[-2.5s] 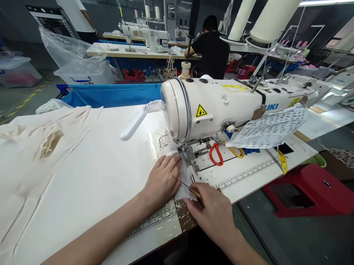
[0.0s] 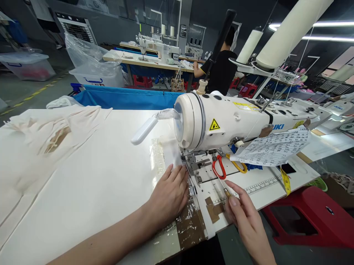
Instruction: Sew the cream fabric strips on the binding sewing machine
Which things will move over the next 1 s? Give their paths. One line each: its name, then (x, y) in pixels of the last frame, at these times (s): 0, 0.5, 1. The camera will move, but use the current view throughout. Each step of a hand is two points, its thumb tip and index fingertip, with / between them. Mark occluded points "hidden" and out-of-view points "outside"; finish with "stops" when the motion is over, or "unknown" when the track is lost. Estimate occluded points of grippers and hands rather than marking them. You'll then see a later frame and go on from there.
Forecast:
wooden-handled awl: (227, 193) (194, 199) (188, 188)
left hand: (189, 187)/(189, 172) (184, 179)/(185, 168) (182, 177)/(185, 169)
right hand: (230, 196)/(224, 184) (191, 195)/(184, 186) (189, 191)/(183, 181)

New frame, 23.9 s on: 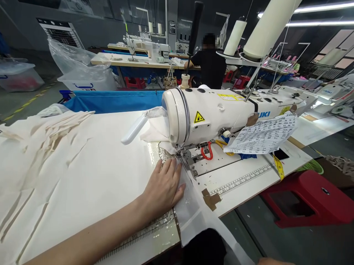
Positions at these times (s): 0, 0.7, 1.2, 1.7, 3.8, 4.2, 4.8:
wooden-handled awl: hidden hidden hidden (238, 236) (212, 218) (213, 221) hidden
sheer cream fabric piece: (190, 210) (190, 204) (185, 190) (182, 176) (185, 182) (185, 183) (173, 179)
white binding strip: hidden hidden hidden (215, 217) (203, 202) (202, 203) (181, 206)
left hand: (184, 183)/(181, 164) (183, 178)/(182, 165) (184, 182)/(184, 168) (185, 183)/(185, 169) (181, 179)/(185, 167) (179, 176)/(183, 164) (178, 159)/(178, 161)

